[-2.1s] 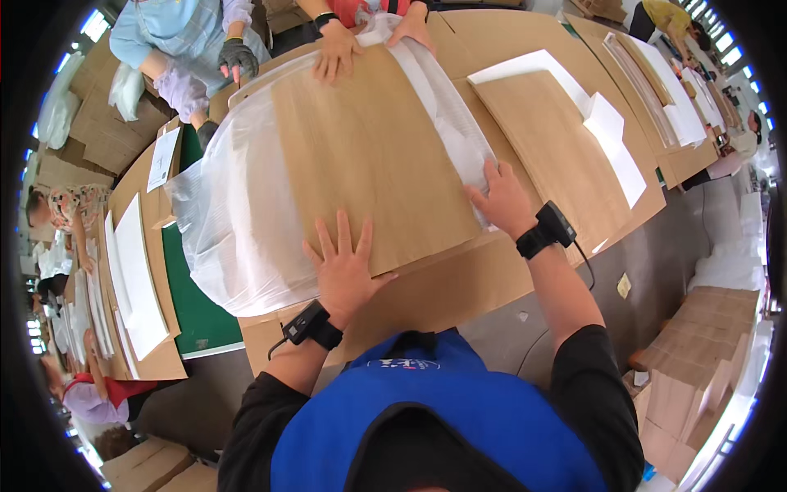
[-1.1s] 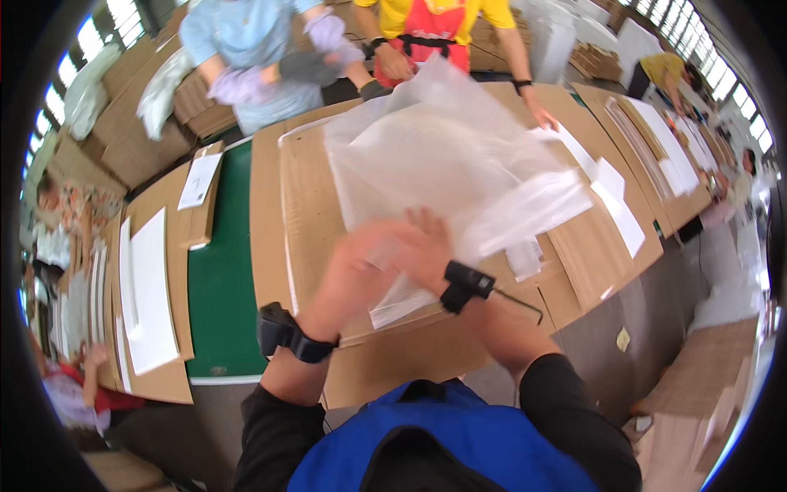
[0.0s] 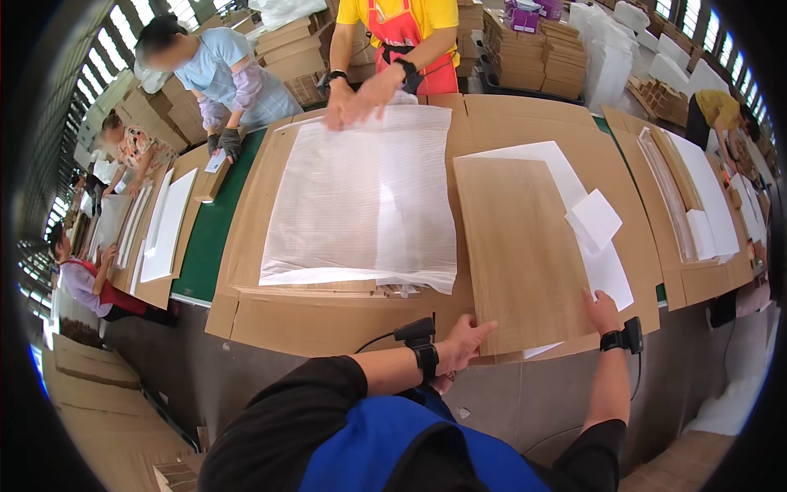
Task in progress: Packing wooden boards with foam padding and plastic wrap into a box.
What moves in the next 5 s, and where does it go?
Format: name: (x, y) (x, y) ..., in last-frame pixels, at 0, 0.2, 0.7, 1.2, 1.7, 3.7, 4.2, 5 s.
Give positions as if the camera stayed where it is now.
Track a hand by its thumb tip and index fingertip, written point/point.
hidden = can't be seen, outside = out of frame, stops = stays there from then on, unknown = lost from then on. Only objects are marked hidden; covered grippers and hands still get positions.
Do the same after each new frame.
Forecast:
wooden board: (523, 252) (530, 236) (365, 198) (295, 204) (309, 210) (316, 204) stops
small white foam block: (594, 221) (594, 221) (594, 221) (594, 221) (594, 221) (235, 279) (244, 275) (243, 258)
left hand: (495, 318)/(484, 320) (533, 312)/(521, 296) (317, 277)/(320, 263) (271, 254)/(276, 252) (286, 296)/(268, 248) (237, 319)/(219, 290) (246, 314)/(230, 288) (249, 298)/(235, 269)
right hand: (589, 289)/(599, 291) (594, 287)/(593, 299) (470, 258)/(480, 256) (367, 238)/(394, 242) (372, 294)/(376, 266) (250, 278)/(264, 277) (296, 190)/(292, 182) (263, 302)/(262, 277)

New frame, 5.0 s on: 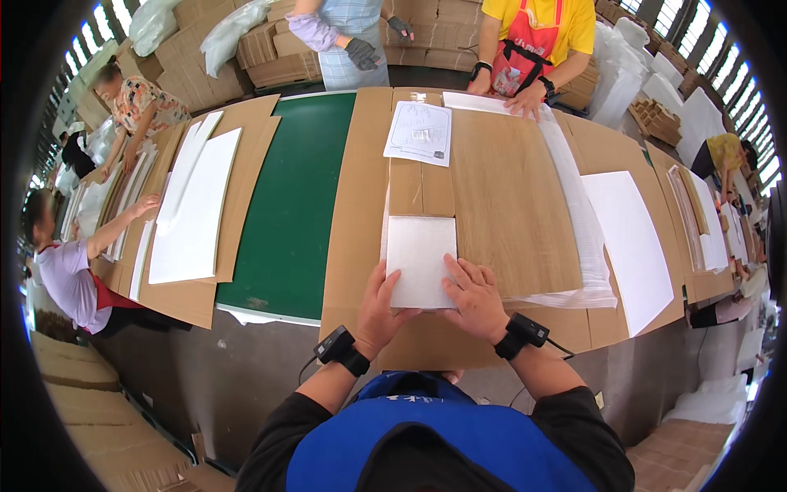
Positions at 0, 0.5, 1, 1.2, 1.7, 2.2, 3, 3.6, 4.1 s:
translucent foam wrap sheet: (578, 209) (578, 209) (578, 209) (578, 209) (584, 215) (542, 242) (546, 208) (556, 308) (556, 308)
printed instruction sheet with hardware packet: (419, 133) (419, 133) (419, 133) (419, 133) (419, 133) (419, 133) (440, 132) (529, 185) (519, 189)
left hand: (417, 312)/(399, 275) (413, 300)/(389, 256) (401, 306)/(371, 256) (492, 321)/(491, 283) (575, 290)/(573, 288) (524, 297)/(517, 294) (408, 135)/(405, 142) (498, 189)/(487, 175) (510, 158)/(501, 138)
right hand: (445, 315)/(446, 284) (452, 301)/(452, 273) (563, 285)/(575, 268) (619, 293)/(633, 285) (615, 249)/(609, 245) (509, 205)/(512, 186) (496, 198)/(503, 182) (489, 299)/(486, 280) (588, 322)/(599, 306)

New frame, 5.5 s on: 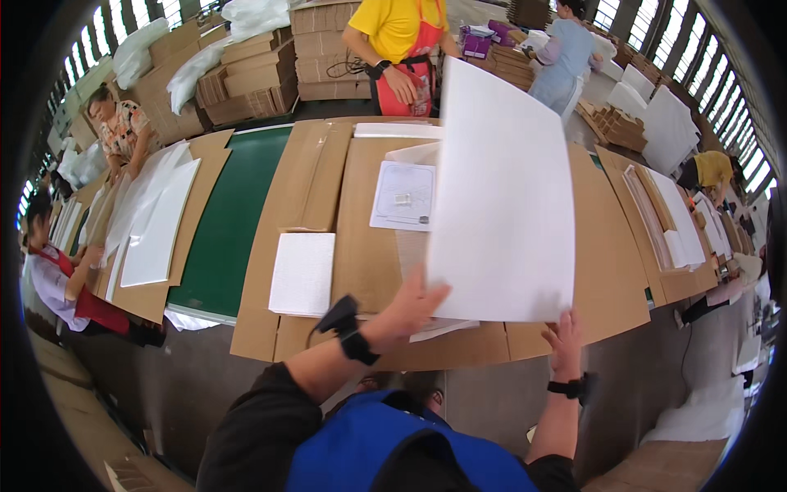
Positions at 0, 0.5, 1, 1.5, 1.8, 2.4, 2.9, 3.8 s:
large white foam panel: (504, 203) (393, 214) (390, 217) (640, 294) stops
left hand: (456, 287)/(453, 270) (339, 291)/(316, 260) (349, 308)/(332, 263) (403, 318)/(396, 275) (575, 389)/(587, 370) (637, 428)/(636, 420) (490, 480)/(480, 473) (171, 420)/(175, 420)
right hand: (566, 314)/(575, 305) (479, 296)/(494, 285) (487, 289)/(502, 283) (531, 326)/(541, 318) (596, 405)/(595, 402) (632, 451)/(627, 449) (527, 443)/(523, 438) (203, 347)/(207, 342)

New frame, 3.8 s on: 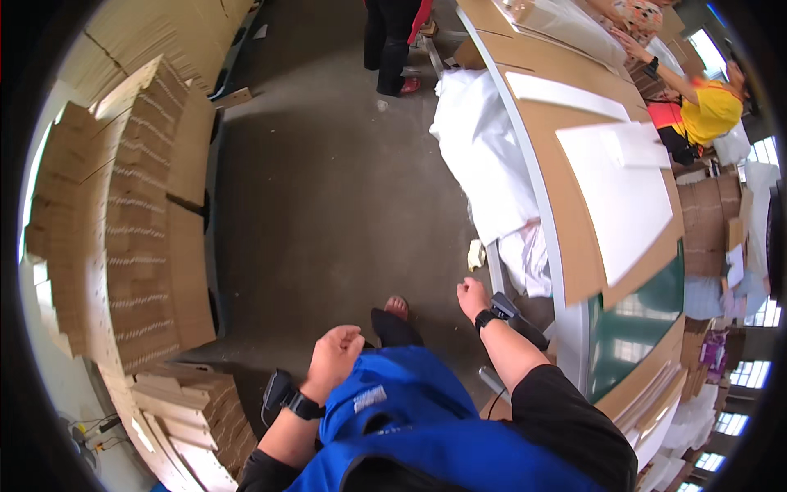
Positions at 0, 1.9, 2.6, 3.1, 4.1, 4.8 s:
crumpled translucent foam wrap sheet: hidden (498, 379) outside outside outside outside
left hand: (361, 341)/(357, 333) (449, 188)/(443, 176) outside outside outside unknown
right hand: (457, 286)/(463, 288) (472, 452)/(480, 460) outside outside unknown

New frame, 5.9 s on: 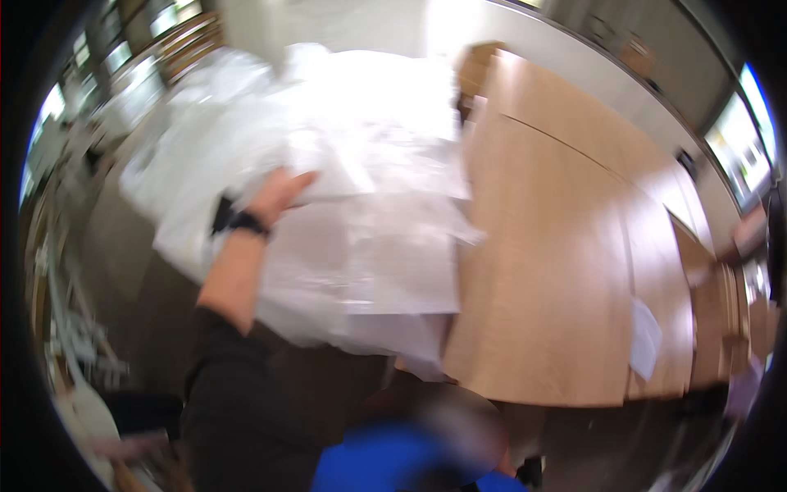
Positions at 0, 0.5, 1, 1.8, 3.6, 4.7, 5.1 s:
crumpled translucent foam wrap sheet: hidden (556, 435) (563, 487) (675, 403) (692, 437) (697, 461) (693, 473)
small white foam block: hidden (136, 193) (682, 411) (678, 407) (686, 338) hidden hidden
wooden board: hidden hidden (715, 381) (705, 349) (719, 358) hidden hidden
left hand: (311, 178)/(299, 178) (190, 306)/(145, 278) (655, 415)/(656, 396) (672, 411)/(671, 397) (671, 356)/(669, 341) (726, 426)/(724, 427) unknown
right hand: (464, 441)/(475, 415) (606, 429)/(611, 418) (591, 462)/(585, 461) (671, 381)/(674, 371) (702, 418)/(697, 415) (706, 454)/(703, 455) unknown

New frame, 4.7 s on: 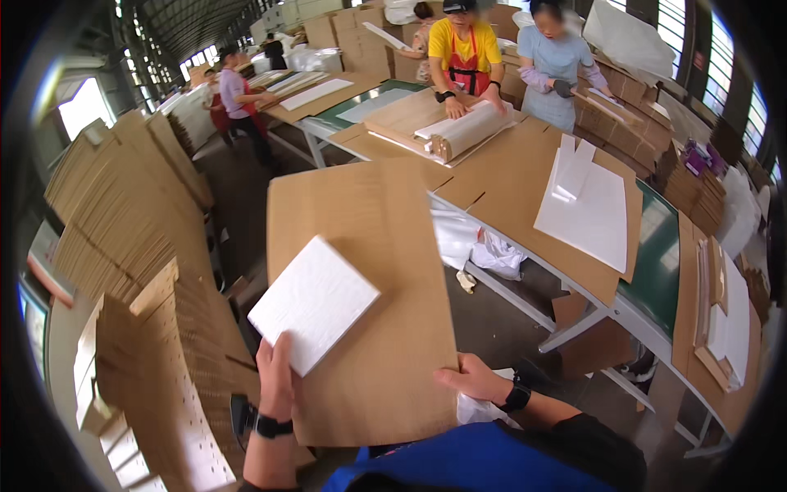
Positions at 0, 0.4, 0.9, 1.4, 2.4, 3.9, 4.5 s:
crumpled translucent foam wrap sheet: (482, 406) (494, 354) (490, 317) (533, 264) (495, 188) stops
small white foam block: (314, 305) (443, 205) (469, 192) (490, 192) (488, 182) hidden hidden
wooden board: (363, 301) (460, 219) (477, 211) (494, 204) (535, 180) stops
left hand: (284, 334)/(286, 321) (418, 208)/(417, 212) (454, 188)/(454, 195) (469, 202)/(458, 196) (404, 143)/(407, 136) (450, 128)/(454, 120) (418, 138)/(420, 127)
right hand: (436, 375)/(429, 365) (485, 289)/(483, 292) (494, 256)/(496, 267) (542, 217)/(549, 225) (507, 175)/(521, 173) (573, 199)/(599, 202) (560, 173)/(578, 179)

